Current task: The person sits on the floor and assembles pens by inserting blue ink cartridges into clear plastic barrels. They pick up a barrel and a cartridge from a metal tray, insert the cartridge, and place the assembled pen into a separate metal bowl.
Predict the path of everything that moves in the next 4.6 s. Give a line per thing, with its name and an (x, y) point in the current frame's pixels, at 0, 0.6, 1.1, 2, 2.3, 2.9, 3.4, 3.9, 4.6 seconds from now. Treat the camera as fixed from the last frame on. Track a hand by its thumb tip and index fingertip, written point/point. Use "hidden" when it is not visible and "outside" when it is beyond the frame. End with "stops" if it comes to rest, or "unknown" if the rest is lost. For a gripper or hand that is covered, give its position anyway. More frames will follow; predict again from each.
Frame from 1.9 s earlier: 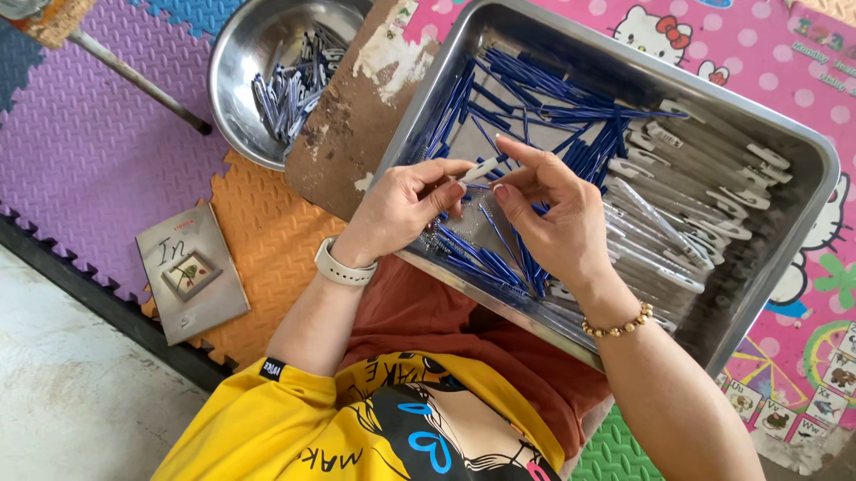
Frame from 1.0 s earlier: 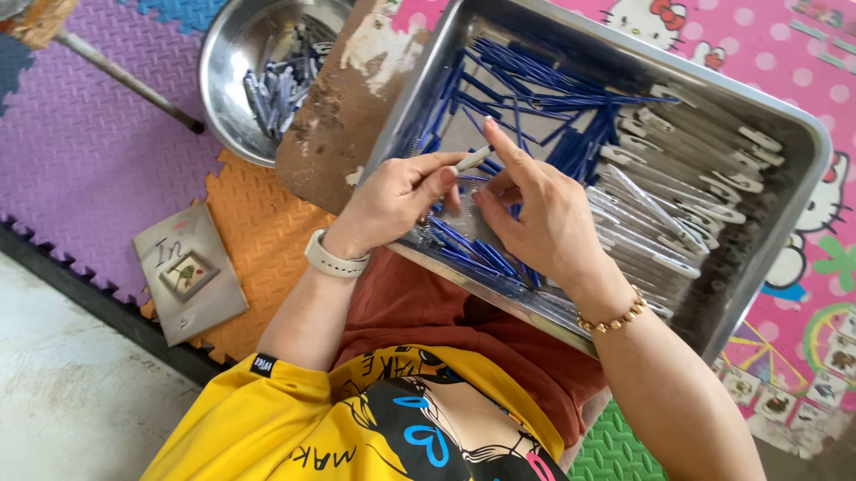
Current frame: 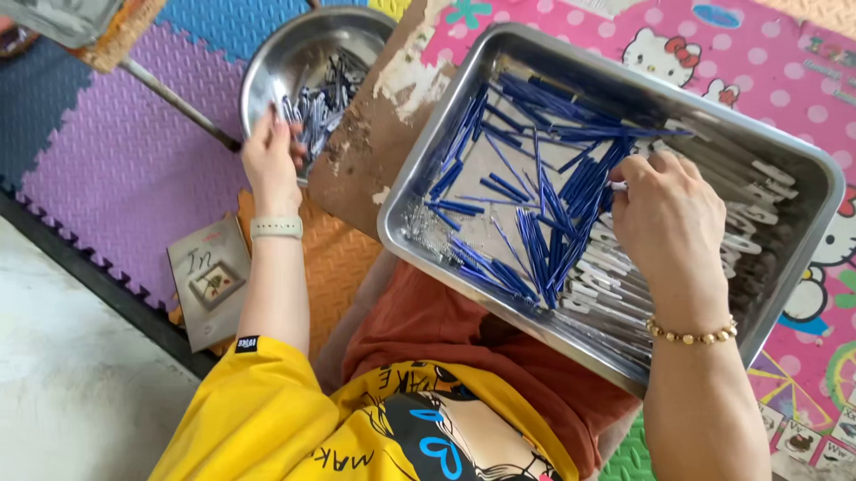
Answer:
clear pen barrel with white clip: (621, 187) (514, 152) (473, 159) (489, 188) (489, 191) (484, 172) (476, 167) (484, 169) (495, 198)
small metal spring: hidden hidden (491, 214) (553, 166) (550, 164) hidden hidden hidden hidden
left hand: (281, 123)/(273, 100) (442, 171)/(466, 178) (470, 181)/(484, 167) (489, 199)/(503, 184) (490, 201)/(504, 185) (472, 182)/(496, 179) (465, 179)/(492, 173) (469, 183)/(498, 180) (480, 204)/(508, 201)
right hand: (621, 190)/(615, 180) (565, 184)/(567, 196) (495, 225)/(497, 205) (578, 162)/(575, 169) (571, 161)/(571, 169) (559, 171)/(556, 161) (537, 193)/(547, 190) (622, 149)/(612, 138) (604, 147)/(644, 117)

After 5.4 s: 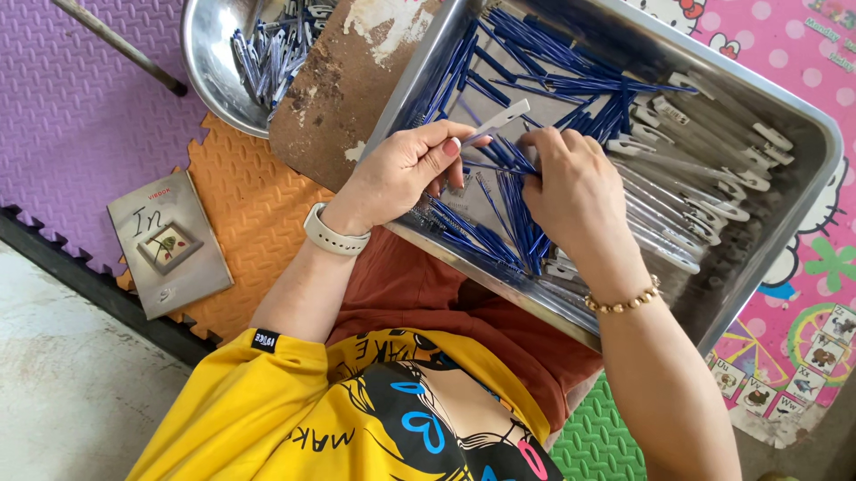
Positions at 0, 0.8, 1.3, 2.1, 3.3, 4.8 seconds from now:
clear pen barrel with white clip: (475, 135) (483, 150) (488, 159) (485, 156) (484, 158) (476, 154)
blue ink cartridge: (468, 139) (478, 153) (483, 160) (479, 159) (480, 159) hidden
short blue pen plunger: hidden (555, 128) (582, 125) (551, 127) hidden hidden
left hand: (458, 144)/(486, 143) (467, 155)/(496, 158) (471, 159)/(499, 163) (472, 160)/(498, 169) (472, 163)/(500, 169) (473, 161)/(493, 164)
right hand: (532, 183)/(528, 139) (559, 139)/(556, 122) (563, 129)/(588, 98) (566, 116)/(567, 116) (550, 130)/(546, 119) (501, 167)/(521, 114)

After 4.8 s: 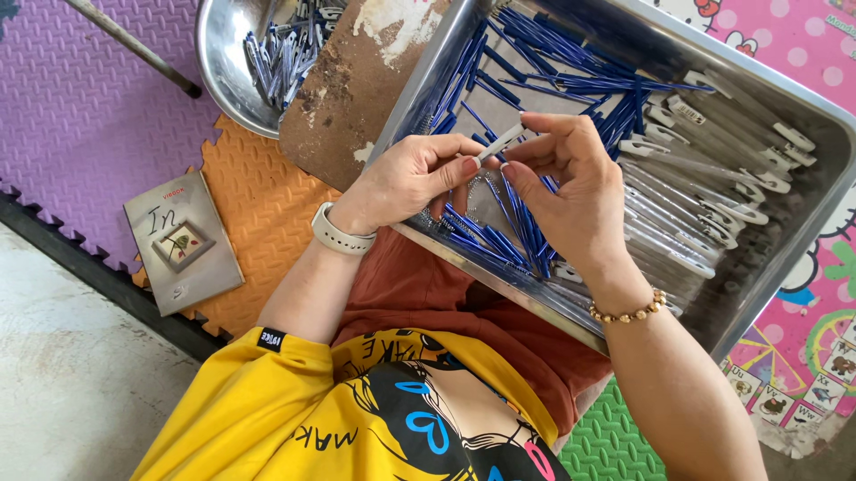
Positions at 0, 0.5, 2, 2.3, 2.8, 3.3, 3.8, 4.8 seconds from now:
clear pen barrel with white clip: (481, 156) (478, 154) (292, 41) (241, 34) hidden hidden hidden hidden
clear pen barrel with white clip: hidden hidden hidden hidden hidden (558, 191) (487, 145) (490, 172)
left hand: (477, 163)/(498, 167) (474, 159)/(495, 161) (293, 54)/(293, 21) (249, 36)/(251, 6) (403, 79)/(413, 49) (516, 187)/(533, 162) (493, 157)/(507, 132) (491, 180)/(510, 170)
right hand: (506, 170)/(527, 116) (509, 172)/(526, 107) (546, 220)/(539, 220) (519, 187)/(516, 182) (528, 209)/(552, 201) (582, 184)/(591, 176) (550, 256)/(543, 251) (553, 145)/(566, 134)

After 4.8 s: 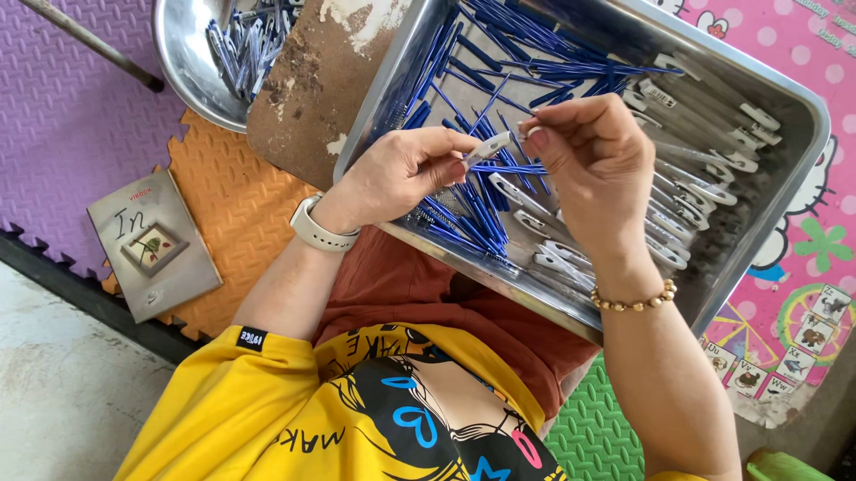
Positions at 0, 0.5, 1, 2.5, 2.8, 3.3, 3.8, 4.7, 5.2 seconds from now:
clear pen barrel with white clip: (468, 160) (465, 163) (462, 156) (466, 153) (465, 153) (453, 125) (450, 125) (459, 142) (461, 145)
blue ink cartridge: hidden hidden hidden (582, 106) (516, 130) hidden hidden hidden hidden
left hand: (470, 168)/(489, 157) (469, 170)/(489, 156) (467, 166)/(488, 152) (470, 160)/(490, 147) (468, 159)/(488, 147) (450, 132)/(466, 113) (449, 130)/(467, 113) (459, 147)/(479, 127) (459, 151)/(482, 130)
right hand: (531, 130)/(543, 119) (520, 133)/(538, 130) (509, 137)/(511, 133) (646, 80)/(671, 89) (533, 116)/(543, 109) (475, 152)/(485, 142) (521, 127)/(513, 110) (555, 98)/(542, 103) (515, 119)/(526, 113)

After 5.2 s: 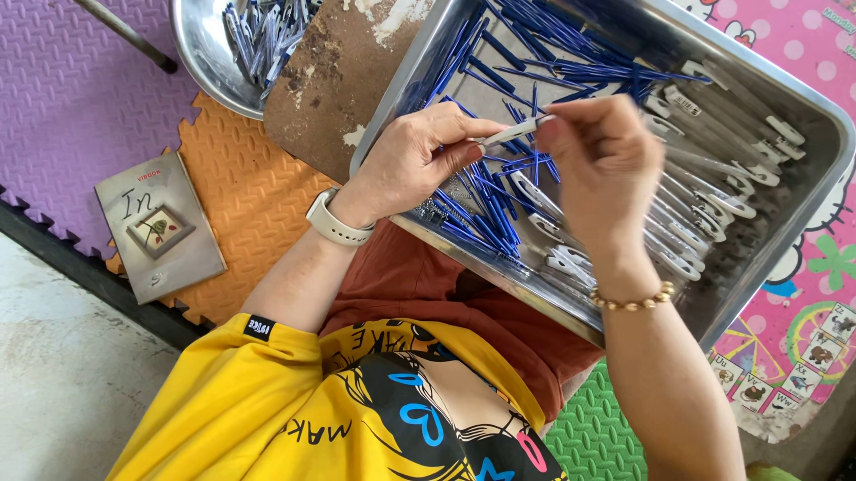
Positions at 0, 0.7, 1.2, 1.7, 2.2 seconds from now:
left hand: (483, 149)/(506, 128) (484, 158)/(505, 136) (485, 163)/(508, 142) (485, 161)/(509, 140) (484, 166)/(509, 149)
right hand: (541, 119)/(553, 114) (545, 113)/(549, 119) (539, 122)/(535, 116) (550, 116)/(542, 106) (538, 123)/(541, 131)

